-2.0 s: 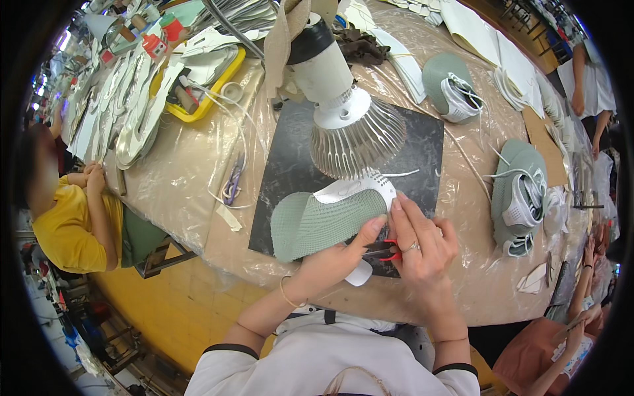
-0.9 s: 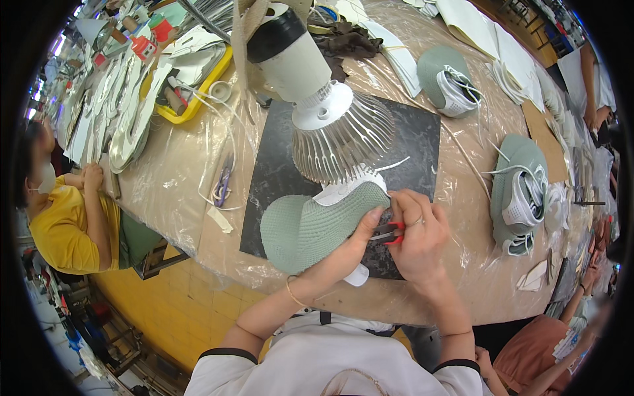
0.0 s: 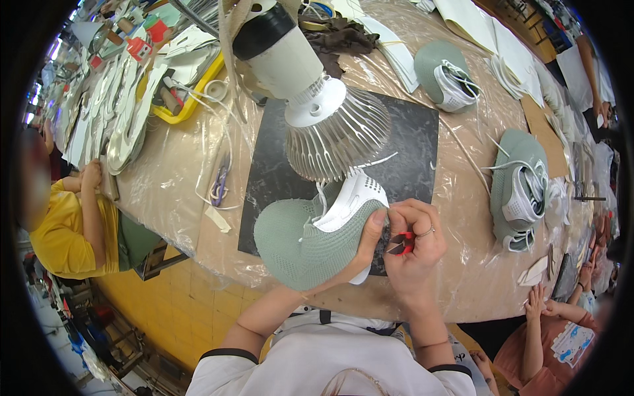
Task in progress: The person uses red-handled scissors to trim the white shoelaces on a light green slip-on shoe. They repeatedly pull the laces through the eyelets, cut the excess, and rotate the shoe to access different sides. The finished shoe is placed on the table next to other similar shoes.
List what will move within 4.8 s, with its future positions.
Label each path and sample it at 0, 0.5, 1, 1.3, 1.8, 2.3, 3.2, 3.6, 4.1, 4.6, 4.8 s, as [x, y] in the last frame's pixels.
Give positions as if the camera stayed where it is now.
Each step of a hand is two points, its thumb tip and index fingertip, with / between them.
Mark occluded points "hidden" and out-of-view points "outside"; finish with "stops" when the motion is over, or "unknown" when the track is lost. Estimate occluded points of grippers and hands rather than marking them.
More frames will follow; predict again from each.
red-handled snips: [403, 244] [408, 236] [431, 184] [443, 178] [423, 246] [407, 259] [389, 259] [379, 258] [373, 243] [362, 232] [386, 212]
light green laced shoe upper: [319, 234] [318, 230] [330, 196] [337, 181] [314, 248] [314, 234] [311, 243] [312, 237] [308, 240] [303, 222] [304, 217]
left hand: [384, 215]/[377, 201] [372, 219]/[371, 196] [404, 225]/[398, 201] [402, 220]/[392, 203] [385, 237]/[381, 220] [363, 230]/[373, 211] [372, 226]/[371, 218] [375, 239]/[363, 209] [363, 216]/[365, 202] [356, 203]/[356, 194] [356, 192]/[357, 188]
right hand: [390, 211]/[396, 208] [385, 215]/[392, 208] [403, 176]/[402, 176] [412, 184]/[411, 185] [395, 226]/[398, 225] [369, 245]/[382, 213] [380, 227]/[386, 212] [376, 222]/[382, 213] [377, 214]/[375, 190] [368, 205]/[369, 187] [374, 200]/[372, 179]

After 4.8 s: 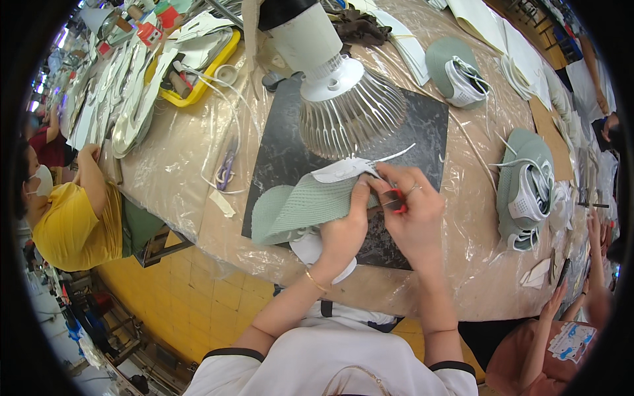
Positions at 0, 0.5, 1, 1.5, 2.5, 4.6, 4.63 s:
red-handled snips: [394, 201] [415, 195] [421, 195] [395, 209] [458, 222] [515, 122] [515, 122]
light green laced shoe upper: [311, 203] [322, 199] [324, 207] [321, 208] [350, 209] [327, 205] [327, 204]
light green laced shoe upper: [456, 72] [456, 72] [456, 72] [456, 72] [456, 72] [472, 72] [473, 71]
left hand: [364, 180]/[366, 177] [394, 181]/[394, 179] [389, 176]/[392, 181] [385, 188]/[384, 194] [417, 190]/[414, 184] [375, 189]/[387, 196] [374, 188]/[388, 195]
right hand: [383, 189]/[382, 167] [399, 191]/[401, 174] [401, 173]/[403, 171] [389, 185]/[390, 178] [426, 198]/[432, 182] [517, 99]/[494, 78] [518, 97]/[497, 79]

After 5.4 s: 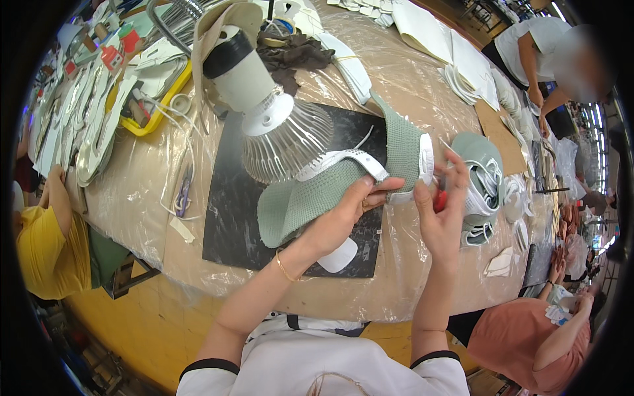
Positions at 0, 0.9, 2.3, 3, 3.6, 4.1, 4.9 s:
red-handled snips: [440, 198] [450, 211] [396, 213] [382, 206] [362, 231] [452, 184] hidden
light green laced shoe upper: [315, 196] [315, 198] [306, 205] [304, 205] [297, 199] [374, 167] [420, 111]
light green laced shoe upper: [406, 154] [408, 162] [418, 110] [418, 110] [418, 110] [418, 110] hidden
left hand: [367, 178]/[400, 180] [367, 189]/[398, 190] [351, 200]/[357, 189] [350, 190]/[362, 193] [338, 197]/[339, 185] [388, 157]/[416, 165] [324, 252]/[331, 240]
right hand: [420, 183]/[440, 156] [421, 199]/[430, 186] [358, 198]/[368, 183] [365, 183]/[369, 184] [353, 202]/[361, 200] [425, 186]/[435, 140] [418, 152]/[432, 109]

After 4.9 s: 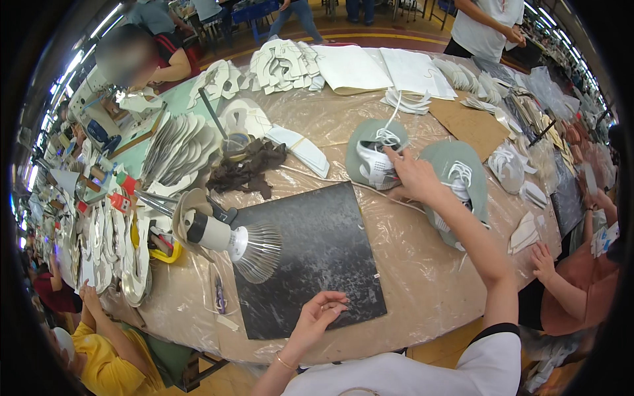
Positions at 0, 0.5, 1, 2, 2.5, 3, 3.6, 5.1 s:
red-handled snips: hidden hidden [453, 215] [384, 308] [348, 310] [360, 311] [354, 298] [396, 313]
light green laced shoe upper: [457, 178] [457, 178] [450, 182] [341, 281] [308, 312] [306, 290] [335, 330] [363, 267]
left hand: [338, 307]/[343, 296] [353, 307]/[355, 296] [348, 310]/[350, 301] [321, 337]/[338, 316] [303, 334]/[300, 308] [306, 302]/[309, 288] [312, 311]/[303, 288] [321, 311]/[302, 296]
right hand: [391, 190]/[384, 147] [395, 179]/[380, 159] [438, 220]/[442, 200] [366, 316]/[361, 307] [340, 319]/[329, 319] [336, 333]/[338, 276] [335, 296]/[339, 297] [356, 336]/[372, 282]

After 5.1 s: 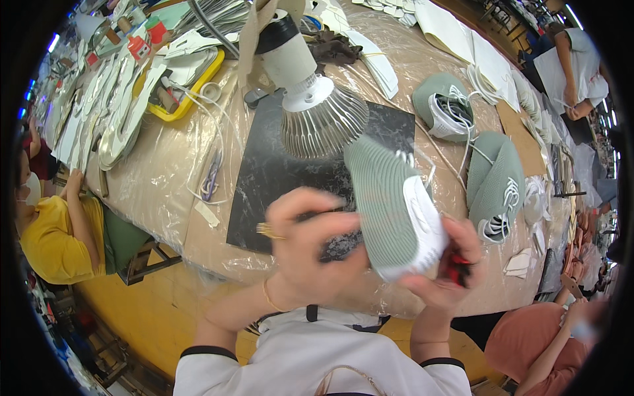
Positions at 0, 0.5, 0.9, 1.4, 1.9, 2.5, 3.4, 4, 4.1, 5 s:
red-handled snips: [455, 268] [414, 256] [404, 257] [403, 260] [405, 261] [409, 263] [443, 267] [435, 254] [420, 246] [373, 251]
light green laced shoe upper: [394, 208] [374, 197] [379, 203] [384, 207] [387, 209] [391, 212] [390, 207] [349, 243] [327, 230] [308, 213]
left hand: [366, 235]/[360, 203] [362, 244]/[375, 230] [364, 247]/[375, 238] [371, 249]/[382, 236] [375, 252]/[388, 229] [377, 255]/[391, 233] [378, 242]/[391, 224] [359, 287]/[382, 267] [353, 262]/[370, 248] [331, 245]/[339, 246]
right hand: [391, 284]/[441, 221] [373, 268]/[417, 212] [399, 269]/[402, 242] [406, 268]/[400, 247] [408, 270]/[404, 248] [418, 278]/[406, 254] [402, 277]/[429, 240] [391, 309]/[393, 237] [383, 284]/[384, 216] [360, 266]/[358, 234]

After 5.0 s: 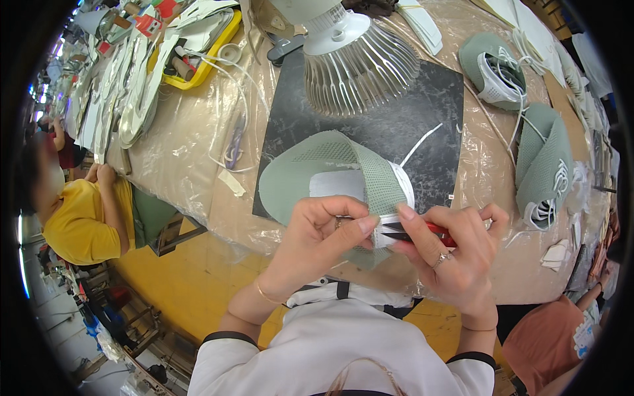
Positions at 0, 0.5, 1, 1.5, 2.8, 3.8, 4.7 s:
red-handled snips: [416, 233] [417, 236] [420, 238] [419, 238] [444, 240] [450, 216] [451, 222]
light green laced shoe upper: [342, 183] [344, 184] [344, 184] [346, 182] [378, 193] [369, 174] [366, 176]
left hand: [368, 223]/[377, 224] [374, 225]/[382, 228] [378, 224]/[387, 230] [379, 222]/[383, 234] [406, 217]/[408, 234] [405, 212]/[410, 219] [406, 216]/[410, 221]
right hand: [399, 248]/[401, 212] [403, 249]/[402, 212] [408, 252]/[410, 215] [407, 251]/[402, 225] [428, 252]/[432, 229] [433, 237]/[437, 198] [435, 238]/[436, 203]

